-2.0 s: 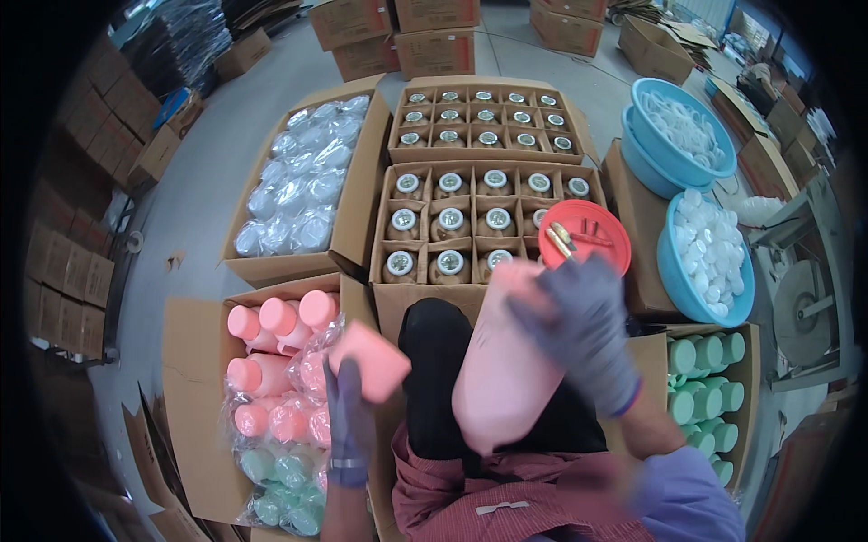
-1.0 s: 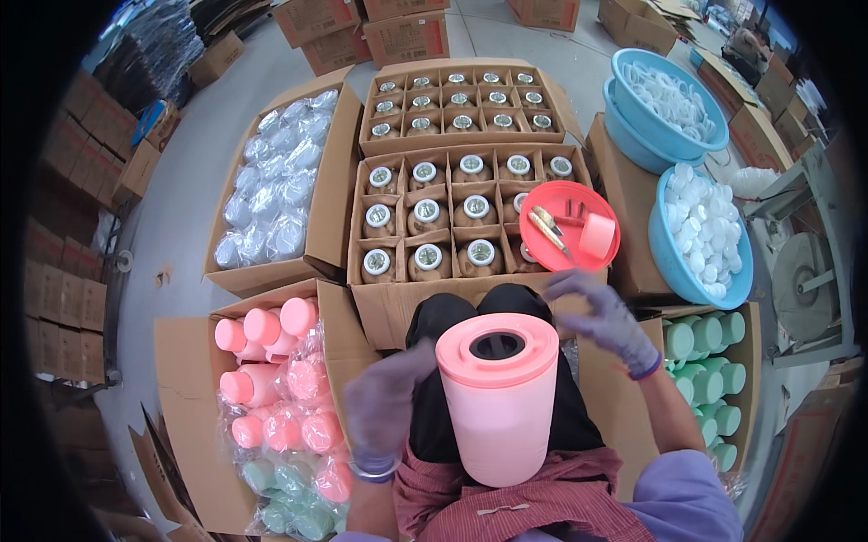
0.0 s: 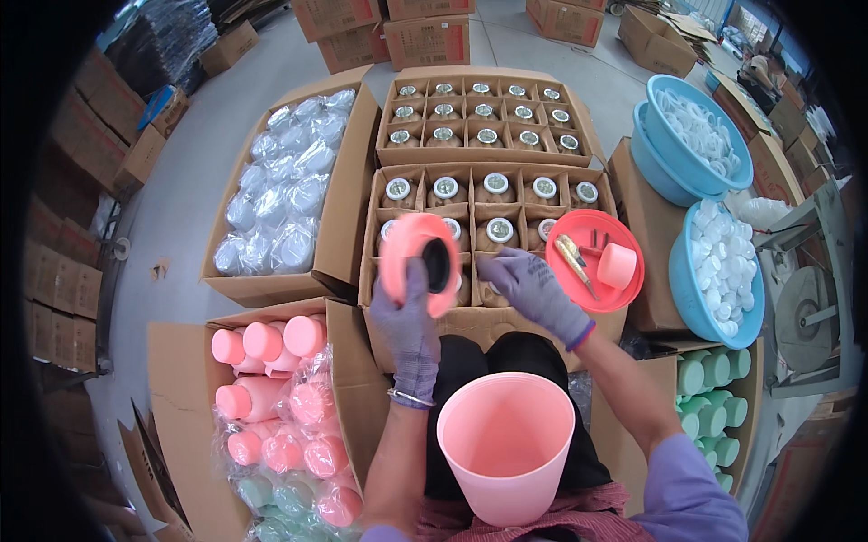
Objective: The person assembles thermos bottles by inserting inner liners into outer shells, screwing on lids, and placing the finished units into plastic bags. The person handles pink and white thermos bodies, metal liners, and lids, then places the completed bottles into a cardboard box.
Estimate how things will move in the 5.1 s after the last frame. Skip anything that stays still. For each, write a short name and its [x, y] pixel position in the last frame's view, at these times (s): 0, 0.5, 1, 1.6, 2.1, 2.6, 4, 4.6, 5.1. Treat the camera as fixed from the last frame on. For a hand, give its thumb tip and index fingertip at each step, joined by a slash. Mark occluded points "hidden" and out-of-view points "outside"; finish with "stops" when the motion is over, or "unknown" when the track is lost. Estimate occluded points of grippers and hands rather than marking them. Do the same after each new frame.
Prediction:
pink thermos body with handle: [506, 454] [506, 454] [506, 454] [506, 454] [510, 473] [523, 496] [558, 464] [559, 464] [509, 462]
pink base with black center: [422, 264] [419, 248] [378, 309] [484, 375] [520, 423] [596, 502] [651, 467] [650, 469] [547, 420]
silver thermos liner: [494, 287] [495, 264] [517, 345] [522, 425] hidden hidden hidden hidden hidden
left hand: [411, 260]/[407, 253] [402, 266]/[432, 256] [470, 321]/[459, 284] [472, 424]/[468, 367] [505, 457]/[505, 420] [536, 435]/[548, 410] [530, 473]/[539, 459] [521, 445]/[528, 434] [525, 414]/[513, 404]
right hand: [485, 295]/[475, 267] [488, 277]/[496, 225] [549, 353]/[576, 262] [559, 344]/[548, 338] [556, 387]/[513, 384] [633, 506]/[617, 501] [668, 426]/[629, 400] [633, 509]/[627, 430] [583, 394]/[535, 359]

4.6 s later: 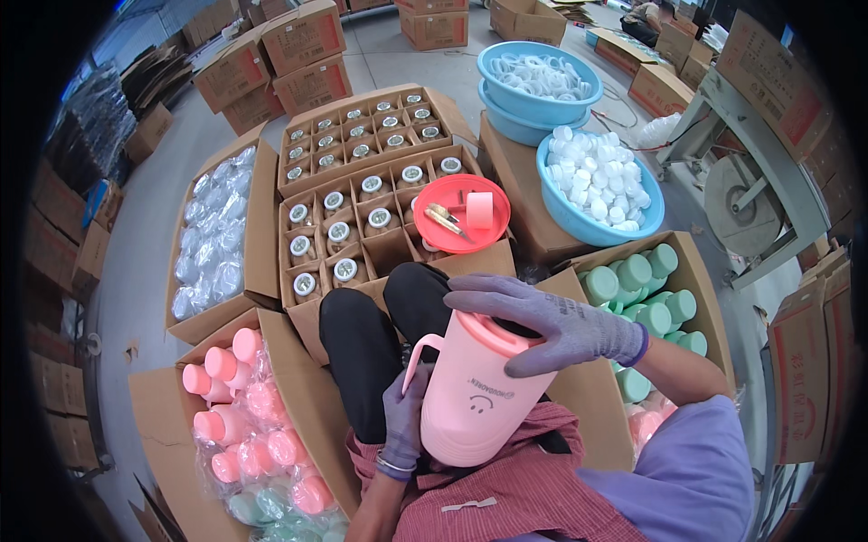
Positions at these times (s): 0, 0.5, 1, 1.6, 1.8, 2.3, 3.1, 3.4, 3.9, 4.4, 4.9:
pink thermos body with handle: [481, 393] [418, 392] [412, 399] [402, 397] [399, 394] [410, 405] [411, 399] [414, 395] [416, 383] [421, 385] [427, 387]
pink base with black center: [502, 329] [404, 322] [381, 340] [384, 356] [386, 336] [394, 359] [400, 325] [411, 358] [412, 351] [411, 359] [404, 323]
left hand: [421, 372]/[432, 366] [376, 314]/[377, 318] [367, 321]/[387, 307] [382, 330]/[398, 312] [389, 318]/[400, 302] [402, 350]/[418, 331] [393, 318]/[390, 310] [418, 343]/[424, 320] [412, 348]/[424, 324] [422, 352]/[436, 335] [376, 379]/[369, 353]
right hand: [507, 377]/[456, 297] [414, 284]/[383, 279] [377, 320]/[371, 304] [369, 332]/[349, 282] [409, 352]/[344, 294] [370, 365]/[329, 318] [403, 323]/[354, 265] [408, 379]/[340, 347] [408, 365]/[351, 333] [401, 379]/[349, 343] [427, 327]/[405, 310]

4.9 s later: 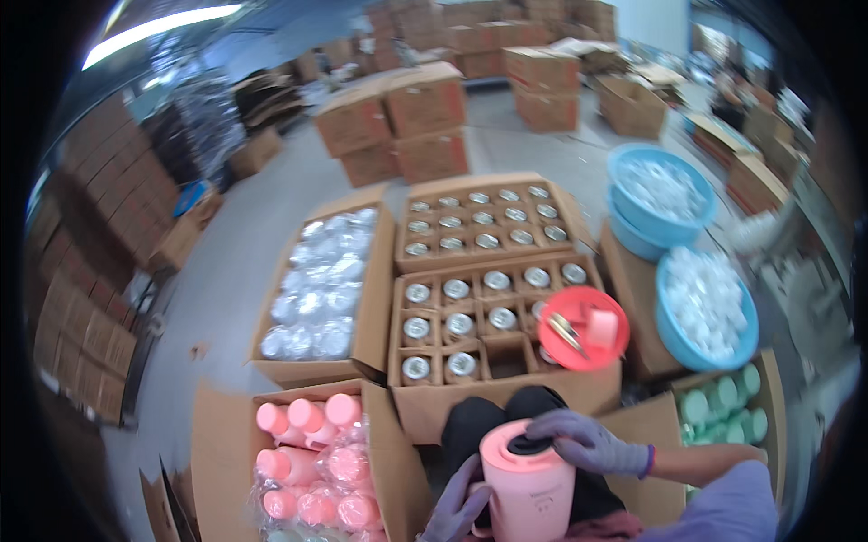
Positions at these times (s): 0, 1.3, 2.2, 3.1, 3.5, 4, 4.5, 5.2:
pink thermos body with handle: [530, 497] [443, 425] [436, 413] [410, 416] [466, 427] [504, 444] [542, 493] [528, 492]
pink cup cap: [601, 328] [601, 328] [592, 331] [537, 372] [571, 413] [525, 331] [538, 430] [526, 426]
pink base with black center: [528, 444] hidden hidden hidden hidden [491, 524] hidden hidden
white stopper: hidden [561, 399] [529, 381] hidden hidden hidden hidden hidden
clear plastic bag: [332, 339] [332, 339] [332, 339] [332, 339] [332, 339] [332, 339] [332, 339] [351, 391]
cardboard box of white thermoses: [325, 289] [325, 289] [325, 289] [325, 289] [325, 289] [325, 289] [325, 289] [324, 339]
left hand: [484, 485]/[479, 459] [450, 466]/[447, 485] [443, 460]/[449, 453] [440, 460]/[450, 473] [465, 488]/[460, 497] [483, 467]/[484, 447] [374, 394]/[365, 378] [401, 419]/[382, 415]
right hand: [548, 451]/[529, 433] [560, 421]/[561, 410] [572, 352]/[574, 327] [535, 402]/[526, 339] [566, 443]/[562, 477] [525, 333]/[500, 352] [519, 428]/[496, 413] [491, 389]/[476, 397]

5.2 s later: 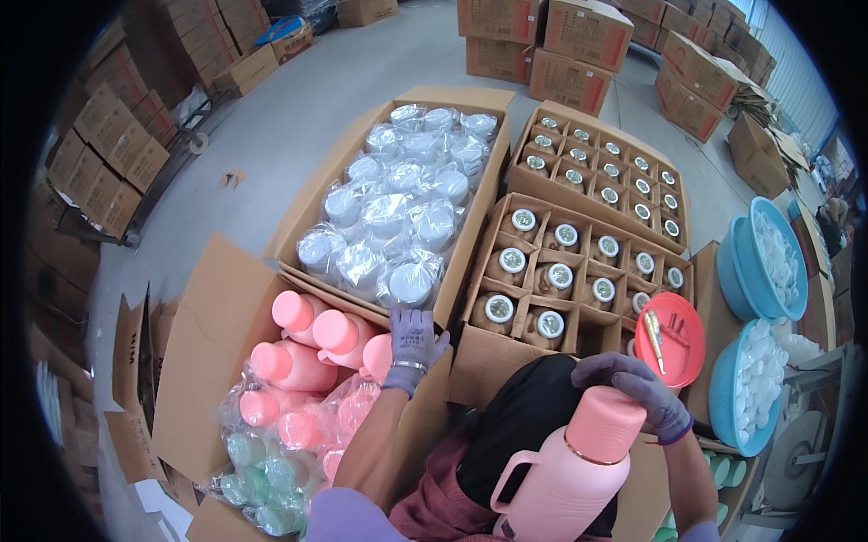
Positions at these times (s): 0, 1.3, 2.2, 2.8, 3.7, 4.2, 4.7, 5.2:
pink thermos body with handle: [567, 491] [562, 493] [552, 484] [301, 487] [259, 520] stops
pink cup cap: [605, 423] [588, 418] [585, 402] [241, 433] [217, 490] stops
clear plastic bag: [411, 280] [585, 242] [565, 462] [306, 500] [259, 520] stops
cardboard box of white thermoses: [400, 206] [418, 211] stops
white thermos body with handle: hidden hidden hidden hidden [400, 315] [398, 305] [493, 305] [571, 501]
pale gray cup cap: [411, 285] [411, 285] [411, 285] [411, 285] [383, 292] [623, 307] [671, 357] [671, 357]
left hand: [447, 334]/[427, 320] [546, 293]/[540, 249] [467, 529]/[473, 512] [257, 488]/[239, 460] [395, 314]/[393, 264] [404, 307]/[397, 281] [372, 353]/[340, 278] [569, 426]/[587, 411]
right hand: [620, 377]/[584, 371] [677, 232]/[644, 217] outside outside [543, 419]/[540, 404] [608, 329]/[615, 312] [634, 305]/[624, 280] [603, 469]/[620, 458]

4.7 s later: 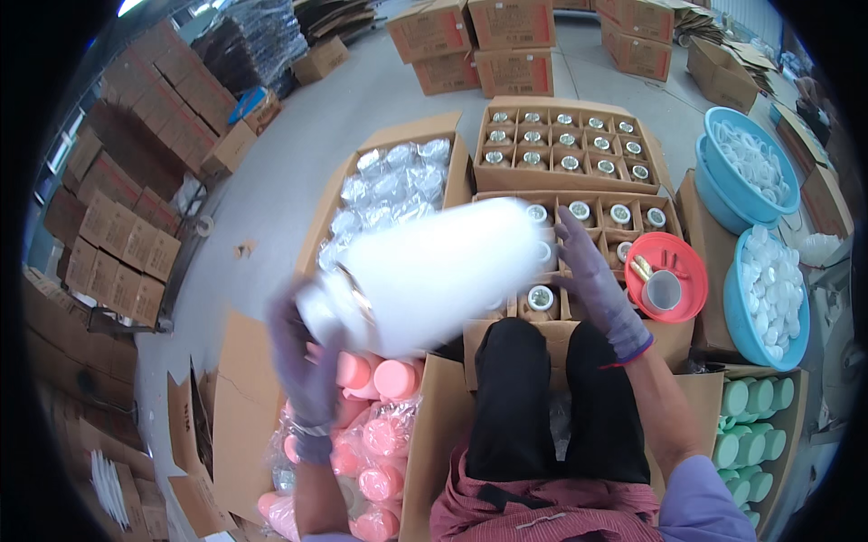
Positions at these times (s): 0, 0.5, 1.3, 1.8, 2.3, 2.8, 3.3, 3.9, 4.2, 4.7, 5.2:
silver thermos liner: [540, 301] [540, 301] [540, 301] [540, 301] [540, 301] [540, 301] [540, 301] [538, 306] [538, 293] [579, 292] [562, 389]
white thermos body with handle: [427, 275] [576, 448] [573, 439] [576, 442] [565, 443] [566, 449] [564, 440] stops
gray base with black center: hidden [583, 385] [588, 367] [589, 363] [574, 366] [577, 366] [580, 339] [487, 269] [479, 277] [485, 237] [486, 332]
left hand: [348, 330]/[315, 283] [542, 368]/[565, 355] [534, 370]/[550, 343] [546, 415]/[574, 377] [523, 363]/[528, 332] [501, 404]/[525, 368] [564, 349]/[562, 308] [468, 273]/[473, 266] [470, 288]/[483, 277] [541, 259]/[544, 234] [506, 358]/[474, 320]
right hand: [576, 246]/[571, 228] [593, 406]/[606, 392] [622, 393]/[609, 335] [621, 356]/[616, 300] [637, 368]/[611, 302] [631, 348]/[624, 309] [611, 317]/[584, 307] [543, 312]/[533, 289] [538, 304]/[537, 265] [616, 333]/[611, 277] [570, 394]/[558, 383]

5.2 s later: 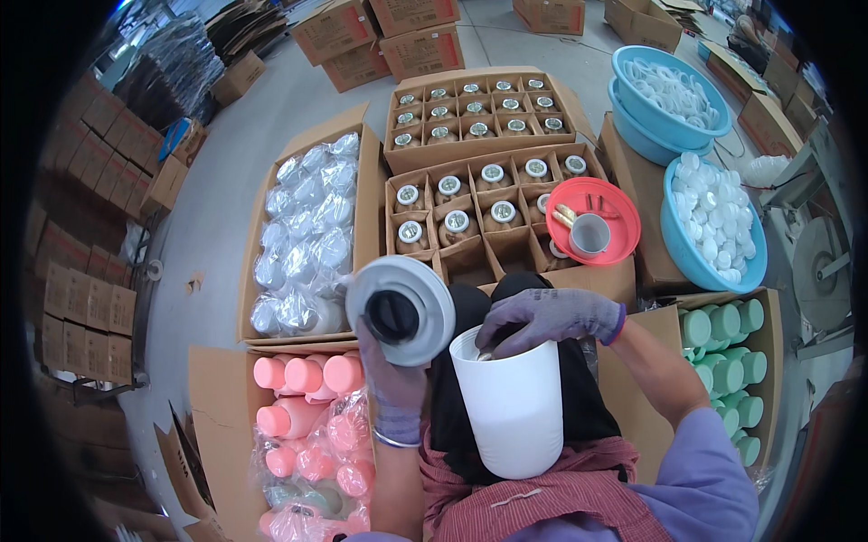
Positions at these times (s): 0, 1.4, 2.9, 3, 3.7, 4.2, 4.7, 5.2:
white thermos body with handle: [513, 406] [592, 403] [548, 403] [546, 412] [547, 398] [550, 411] [535, 417] [428, 372]
gray base with black center: [400, 310] [649, 344] [634, 383] [650, 393] [631, 361] [638, 378] [593, 373] [384, 292]
left hand: [424, 332]/[387, 302] [533, 400]/[536, 393] [506, 376]/[516, 368] [502, 372]/[515, 368] [502, 382]/[518, 363] [494, 391]/[504, 379] [477, 421]/[471, 388] [395, 393]/[377, 404]
right hand: [496, 356]/[484, 347] [639, 337]/[633, 325] [633, 377]/[600, 338] [633, 416]/[600, 361] [623, 330]/[600, 305] [629, 395]/[604, 340] [592, 382]/[597, 369] [670, 204]/[668, 192]

